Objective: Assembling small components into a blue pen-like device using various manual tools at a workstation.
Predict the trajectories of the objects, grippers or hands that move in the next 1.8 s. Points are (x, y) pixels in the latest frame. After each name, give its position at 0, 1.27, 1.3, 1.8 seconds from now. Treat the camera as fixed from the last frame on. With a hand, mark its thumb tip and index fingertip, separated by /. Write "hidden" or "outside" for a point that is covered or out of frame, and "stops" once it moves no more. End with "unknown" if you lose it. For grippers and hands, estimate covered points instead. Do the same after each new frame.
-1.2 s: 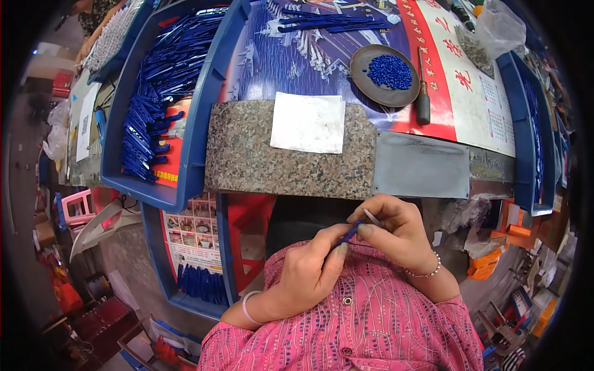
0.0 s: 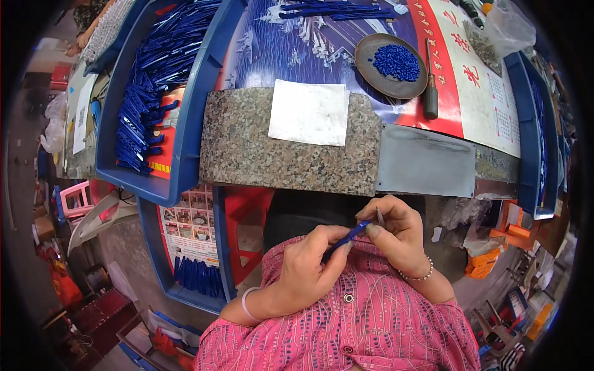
blue plastic pen-like piece: (343, 241) (333, 248) (333, 249) (331, 241)
thin metal hand tool: (381, 219) (372, 214) (370, 214) (368, 243)
left hand: (345, 245)/(343, 232) (336, 229)/(349, 232) stops
right hand: (369, 230)/(364, 215) (369, 225)/(365, 203) (370, 227)/(365, 206) (370, 251)/(369, 237)

